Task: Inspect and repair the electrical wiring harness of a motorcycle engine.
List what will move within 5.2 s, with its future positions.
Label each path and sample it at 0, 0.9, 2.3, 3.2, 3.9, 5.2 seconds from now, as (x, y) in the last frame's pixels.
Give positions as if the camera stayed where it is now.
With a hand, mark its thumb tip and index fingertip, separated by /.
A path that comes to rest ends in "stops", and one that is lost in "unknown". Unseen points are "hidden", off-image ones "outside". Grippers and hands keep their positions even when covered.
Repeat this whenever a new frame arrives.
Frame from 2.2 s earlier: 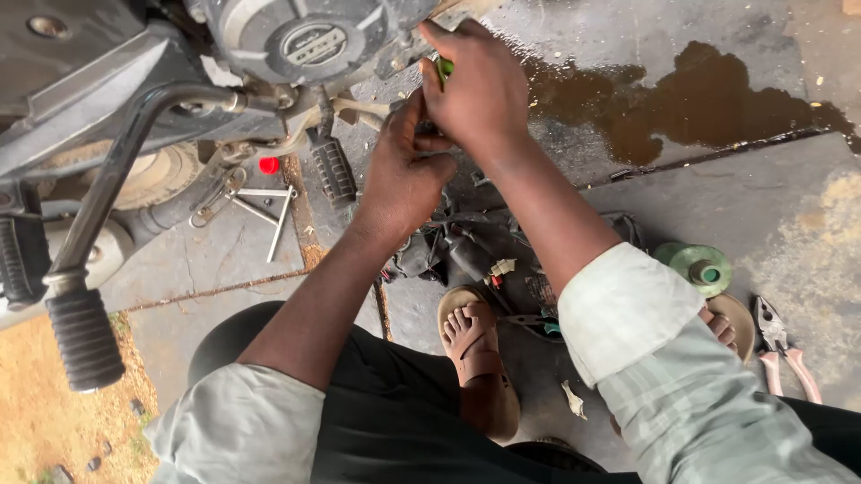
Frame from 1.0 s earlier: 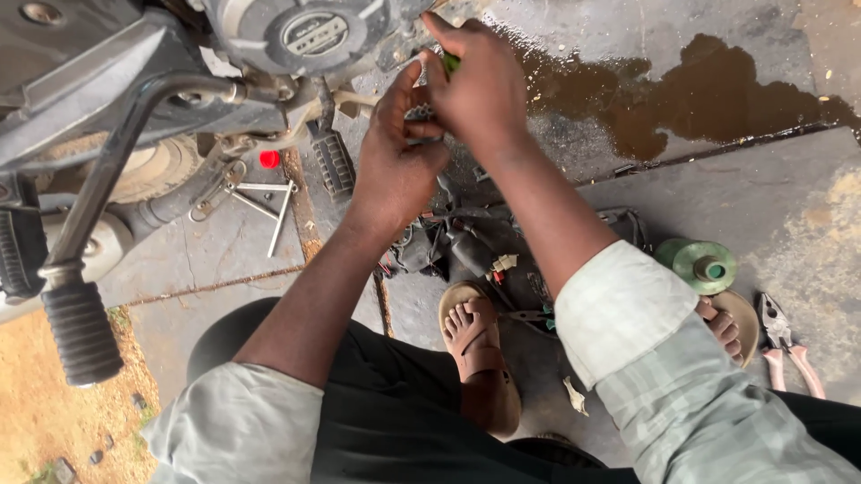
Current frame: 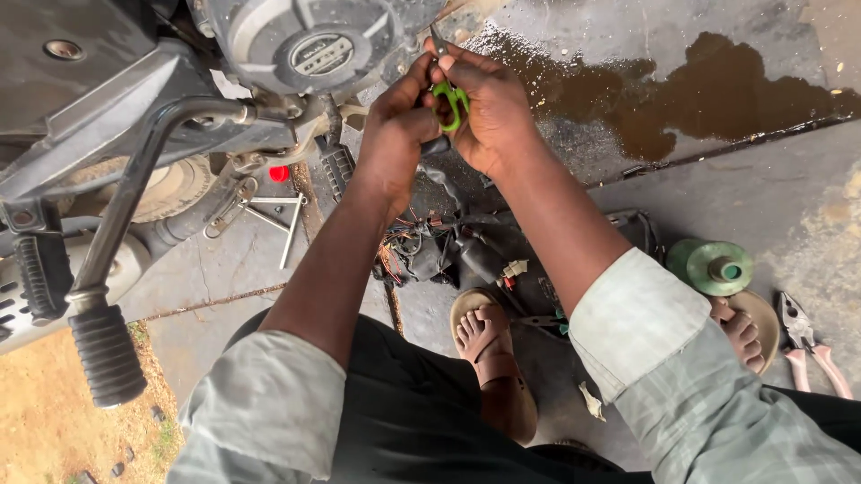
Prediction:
green-handled scissors: (448, 91) (447, 69) hidden (453, 65) (455, 63) (445, 32)
left hand: (434, 127)/(431, 55) (448, 124)/(457, 57) (426, 126)/(427, 43) (430, 123)/(435, 31) (424, 128)/(418, 33) (428, 124)/(435, 40)
right hand: (445, 60)/(429, 44) (448, 56)/(433, 61) (453, 74)/(453, 18) (442, 66)/(439, 26) (444, 64)/(446, 23) (448, 35)/(444, 18)

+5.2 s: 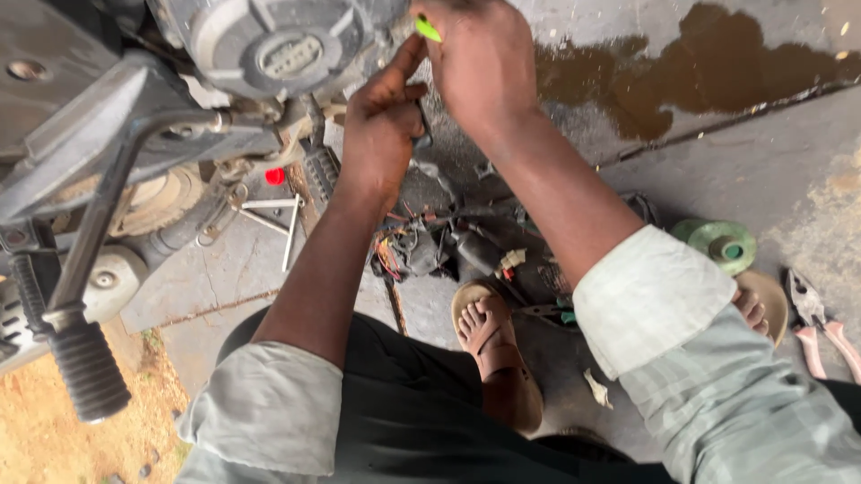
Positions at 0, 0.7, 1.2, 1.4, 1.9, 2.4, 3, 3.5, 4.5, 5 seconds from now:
green-handled scissors: (425, 27) (448, 30) (470, 25) (469, 30) (459, 33) (459, 24) (445, 40) (442, 38) (444, 39) (461, 38)
right hand: (429, 31)/(423, 13) (435, 26)/(435, 16) (446, 23)/(440, 15) (444, 28)/(439, 15) (445, 33)/(439, 20) (440, 21)/(437, 6) (430, 37)/(426, 17) (435, 32)/(429, 13) (425, 39)/(420, 26) (443, 39)/(438, 11)

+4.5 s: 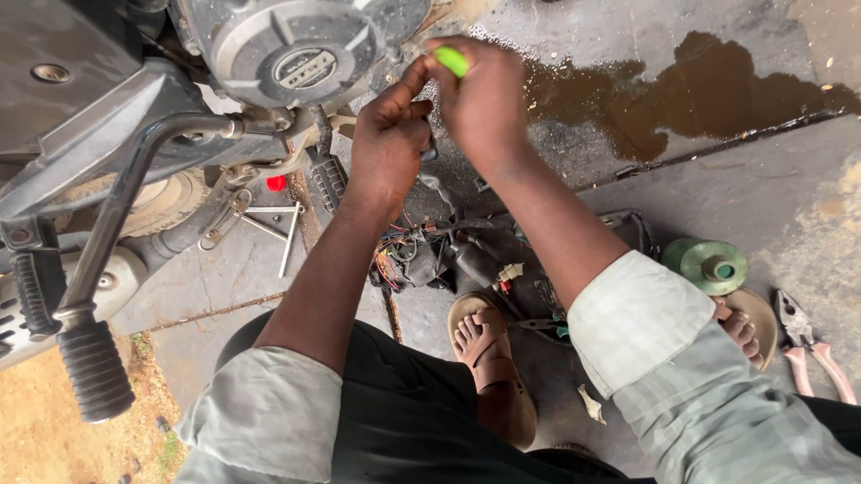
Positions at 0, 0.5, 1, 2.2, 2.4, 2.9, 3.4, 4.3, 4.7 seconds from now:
green-handled scissors: (448, 59) (472, 57) (455, 39) (398, 59) (399, 73) (376, 54) (362, 69) (512, 135) (538, 222)
left hand: (424, 129)/(424, 57) (420, 135)/(418, 64) (427, 142)/(425, 69) (420, 136)/(423, 64) (431, 146)/(433, 71) (426, 139)/(425, 66) (429, 134)/(430, 62) (437, 129)/(445, 73) unknown
right hand: (430, 59)/(426, 46) (447, 59)/(443, 33) (451, 58)/(448, 38) (436, 66)/(422, 39) (458, 76)/(429, 54) (441, 59)/(436, 30) (440, 67)/(434, 41) (532, 95)/(532, 96) (595, 285)/(604, 277)

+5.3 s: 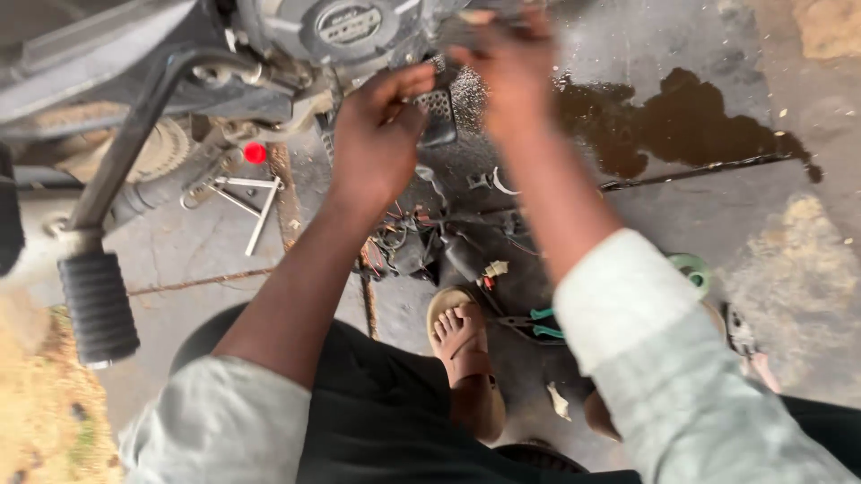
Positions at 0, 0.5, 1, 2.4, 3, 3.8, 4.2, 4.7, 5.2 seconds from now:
dirty grey and pink rag: (478, 34) (470, 95) (443, 60) (429, 41) (415, 54) (434, 57) (488, 65) (428, 53) (493, 53)
left hand: (415, 109)/(425, 65) (357, 127)/(362, 82) (388, 218)/(400, 171) (409, 167)/(402, 87) (399, 192)/(421, 111) (397, 193)/(423, 119) (394, 194)/(417, 110) (387, 191)/(405, 135) (398, 200)/(415, 113)
right hand: (484, 18)/outside (473, 82)/(478, 90) (443, 58)/(448, 54) (424, 58)/(425, 27) (425, 47)/(429, 13) (447, 59)/(436, 38) (493, 42)/(490, 43) (405, 82)/(419, 57) (449, 72)/(444, 54)

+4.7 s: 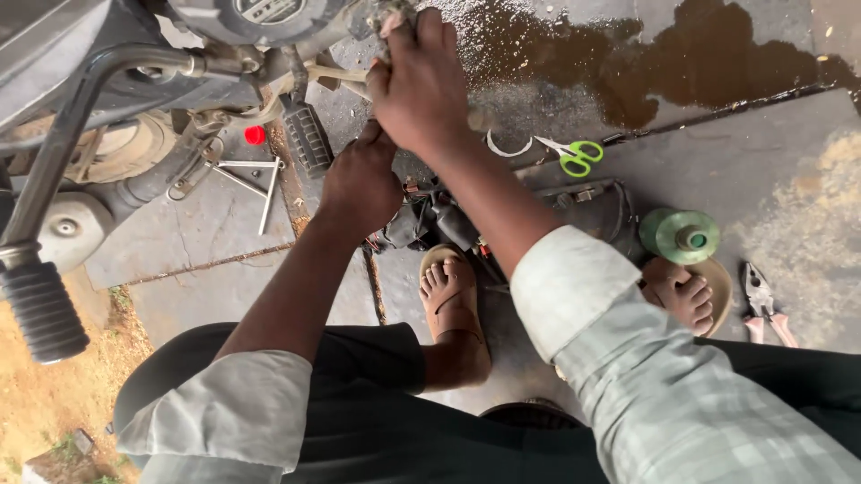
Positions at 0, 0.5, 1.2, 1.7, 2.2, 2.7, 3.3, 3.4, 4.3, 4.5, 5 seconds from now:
dirty grey and pink rag: (390, 30) (460, 21) outside outside (403, 78) (395, 63) (421, 52) (415, 50) (416, 62) (435, 53) (453, 75)
left hand: (379, 179)/(392, 118) (389, 189)/(397, 95) (394, 195)/(389, 97) (396, 194)/(395, 97) (404, 185)/(401, 130) (405, 186)/(402, 128) (410, 190)/(401, 108) (409, 187)/(401, 115) (409, 187)/(401, 108) (408, 189)/(400, 109) (401, 194)/(396, 114)
right hand: (386, 61)/(398, 32) (434, 44)/(428, 24) (444, 11)/outside outside (423, 46)/(421, 32) (416, 61)/(417, 29) (417, 63)/(417, 12) (410, 62)/(423, 4) (425, 43)/(435, 45) (446, 23)/(452, 4) (473, 23)/(463, 30)

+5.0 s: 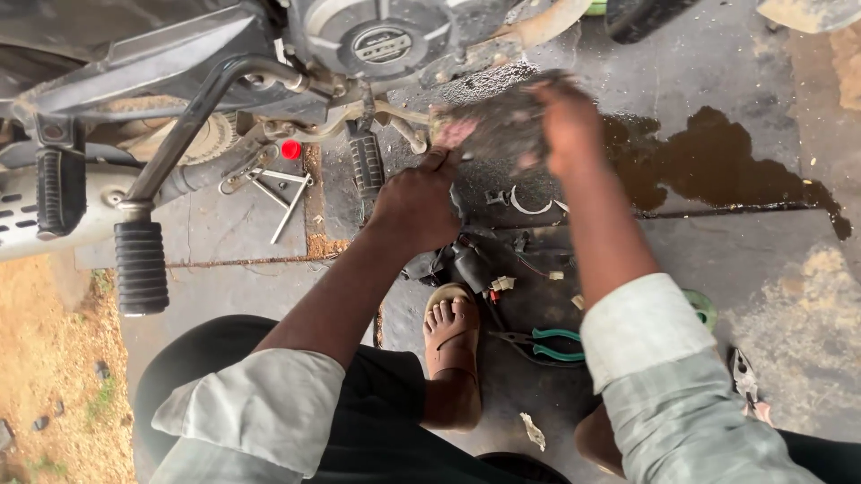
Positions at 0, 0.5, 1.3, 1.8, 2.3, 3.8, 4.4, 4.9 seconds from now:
dirty grey and pink rag: (504, 124) (574, 36) (521, 106) (570, 134) (491, 187) (551, 259) (593, 285) (636, 312)
black wiring harness with ignition coil: (472, 268) (472, 268) (472, 268) (472, 268) (472, 268) (472, 268) (472, 268) (579, 286)
left hand: (442, 217)/(452, 146) (442, 219)/(464, 135) (505, 72)/(454, 31) (560, 114)/(571, 99) (479, 151)/(516, 144) unknown
right hand: (533, 85)/(522, 88) (561, 62)/(562, 55) (562, 14)/(504, 27) (576, 94)/(561, 73) (514, 80)/(534, 104) (535, 247)/(531, 254) (471, 293)/(466, 270) (591, 290)/(616, 267)

